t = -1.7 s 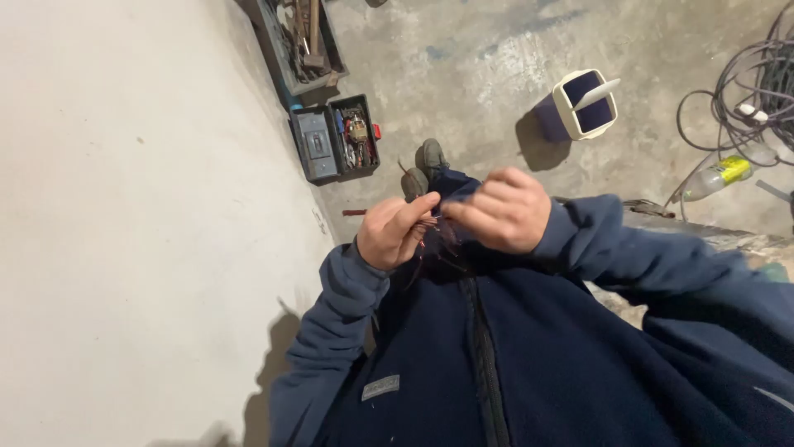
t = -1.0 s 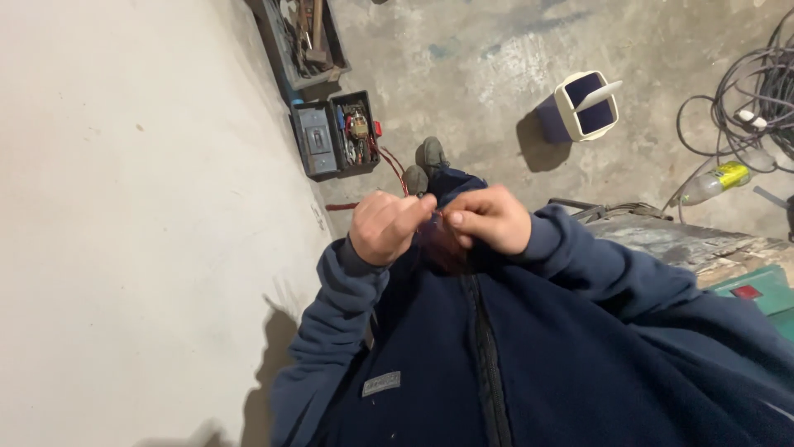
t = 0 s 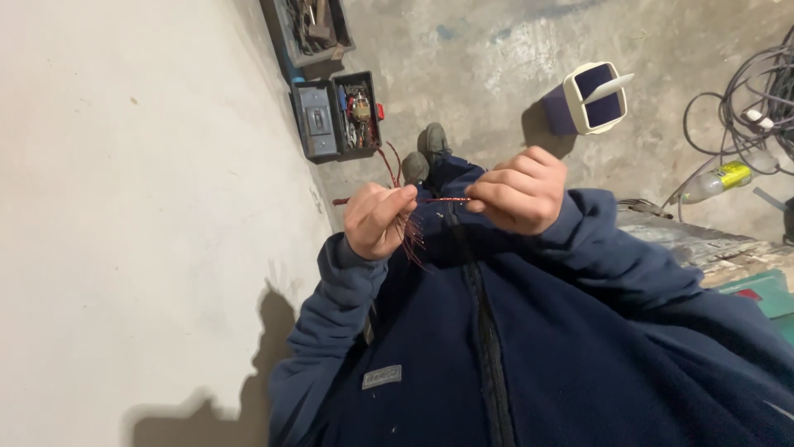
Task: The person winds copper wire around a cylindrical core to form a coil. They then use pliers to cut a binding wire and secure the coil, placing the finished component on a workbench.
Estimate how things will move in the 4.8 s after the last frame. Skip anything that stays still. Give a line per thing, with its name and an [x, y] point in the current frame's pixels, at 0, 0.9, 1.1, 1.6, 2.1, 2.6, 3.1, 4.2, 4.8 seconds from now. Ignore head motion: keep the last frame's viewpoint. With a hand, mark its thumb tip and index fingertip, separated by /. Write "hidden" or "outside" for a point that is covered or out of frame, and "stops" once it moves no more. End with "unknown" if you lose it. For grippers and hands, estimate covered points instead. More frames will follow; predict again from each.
branched copper wire bundle: [404, 211] [450, 224] [449, 223] [444, 224] [449, 221] [448, 224] [451, 226] [447, 224] [451, 220]
left hand: [415, 197]/[411, 186] [447, 205]/[458, 189] [448, 208]/[460, 203] [434, 206]/[445, 204] [439, 207]/[442, 200] [438, 210]/[441, 198] [444, 212]/[450, 197] [440, 211]/[438, 197] [443, 209]/[446, 196]
right hand: [464, 200]/[473, 186] [451, 196]/[446, 188] [444, 196]/[443, 191] [443, 198]/[437, 187] [446, 193]/[451, 194] [446, 191]/[449, 194] [450, 186]/[448, 180] [444, 197]/[440, 185] [456, 183]/[451, 179]

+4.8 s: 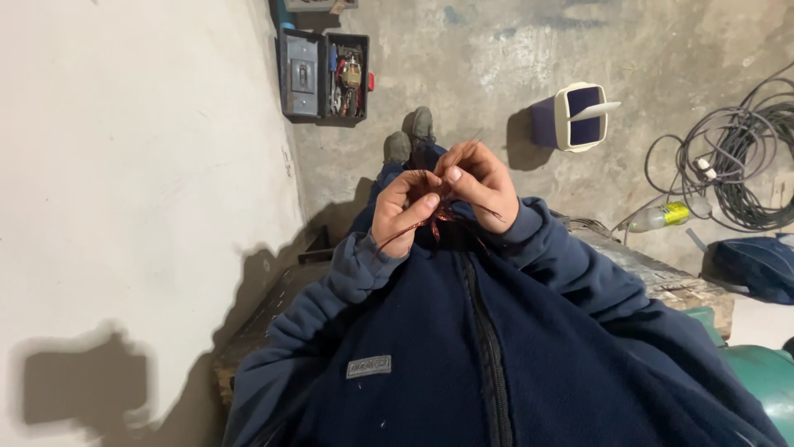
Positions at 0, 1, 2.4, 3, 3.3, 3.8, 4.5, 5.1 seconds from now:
left hand: [433, 198]/[437, 184] [431, 196]/[436, 191] [423, 195]/[420, 184] [423, 195]/[413, 172] [425, 196]/[417, 174] [424, 202]/[424, 186] [428, 203]/[427, 192] [428, 201]/[429, 198]
right hand: [453, 172]/[448, 168] [441, 176]/[438, 181] [438, 180]/[432, 182] [445, 174]/[445, 178] [466, 168]/[459, 168] [433, 189]/[430, 183] [441, 180]/[444, 181] [436, 177]/[434, 182]

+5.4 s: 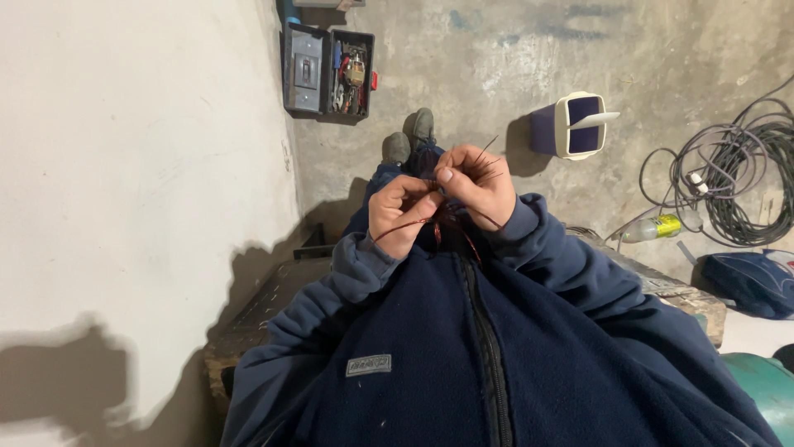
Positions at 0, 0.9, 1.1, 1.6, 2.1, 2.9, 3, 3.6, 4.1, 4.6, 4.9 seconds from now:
branched copper wire bundle: [440, 215] [438, 210] [433, 207] [436, 217] [430, 221] [439, 217] [444, 212] [444, 208] [430, 206] [419, 198] [416, 197]
left hand: [434, 199]/[434, 193] [429, 192]/[431, 181] [419, 181]/[420, 176] [439, 200]/[446, 188] [440, 200]/[448, 196] [450, 231]/[470, 225] [447, 225]/[470, 219] [449, 213]/[470, 217] [436, 217]/[457, 219] [429, 204]/[443, 207] [419, 201]/[429, 203]
right hand: [444, 172]/[441, 175] [452, 165]/[450, 171] [465, 172]/[459, 164] [484, 132]/[483, 124] [461, 192]/[469, 168] [477, 229]/[476, 233] [485, 231]/[486, 249] [507, 241]/[489, 236] [504, 237]/[494, 250] [497, 221]/[488, 240] [485, 213]/[496, 191]

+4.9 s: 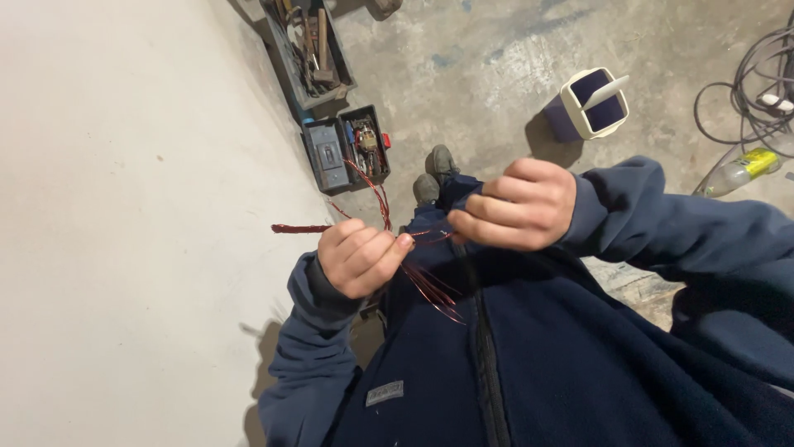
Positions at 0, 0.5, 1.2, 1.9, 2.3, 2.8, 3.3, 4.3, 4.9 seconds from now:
branched copper wire bundle: [392, 238] [420, 228] [454, 249] [461, 251] stops
left hand: [403, 239]/[405, 239] [395, 213]/[407, 209] [454, 221]/[469, 217] [448, 228]/[450, 226] stops
right hand: [455, 232]/[453, 211] [475, 215]/[481, 222] [449, 220]/[447, 212] [456, 211]/[456, 210] [463, 209]/[454, 195] [464, 198]/[467, 202] [454, 206]/[450, 200] stops

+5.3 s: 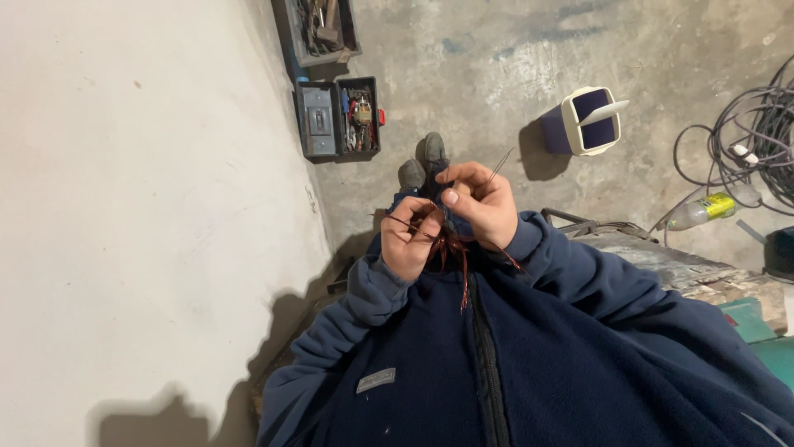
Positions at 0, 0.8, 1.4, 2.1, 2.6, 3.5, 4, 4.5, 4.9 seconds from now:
branched copper wire bundle: [448, 240] [452, 237] [451, 238] [448, 245] [410, 231] [342, 151] [399, 106] [534, 105] outside
left hand: [439, 216]/[437, 213] [445, 218]/[443, 215] [446, 218]/[445, 214] [447, 217]/[455, 239] [419, 207]/[419, 233] [312, 151]/[330, 132] [383, 107]/[387, 92] [514, 111]/[529, 99] [783, 169]/outside
right hand: [447, 195]/[442, 179] [457, 178]/[459, 187] [444, 191]/[440, 190] [436, 167]/[461, 180] [448, 196]/[456, 176] [437, 187]/[433, 185] [416, 175]/[416, 170] [480, 150]/[483, 143] [600, 190]/[599, 188]

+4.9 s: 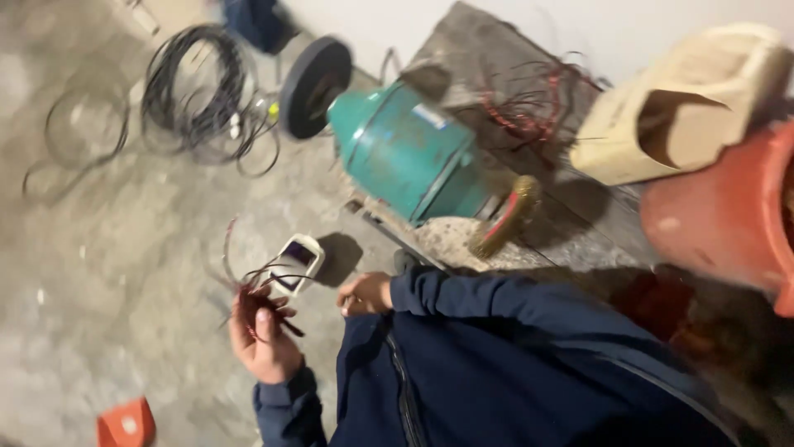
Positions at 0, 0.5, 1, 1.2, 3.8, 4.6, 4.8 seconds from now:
branched copper wire bundle: [254, 302] [273, 144] outside [539, 47] [554, 81] stops
left hand: [260, 311]/[244, 289] [282, 152]/[275, 130] [500, 1]/outside [527, 45]/[542, 30] unknown
right hand: [344, 314]/[341, 305] [368, 254]/[370, 249] [404, 258]/[410, 253] [448, 277]/[455, 268] [628, 380]/[639, 373] [668, 394]/[700, 398] [664, 392]/[690, 394]

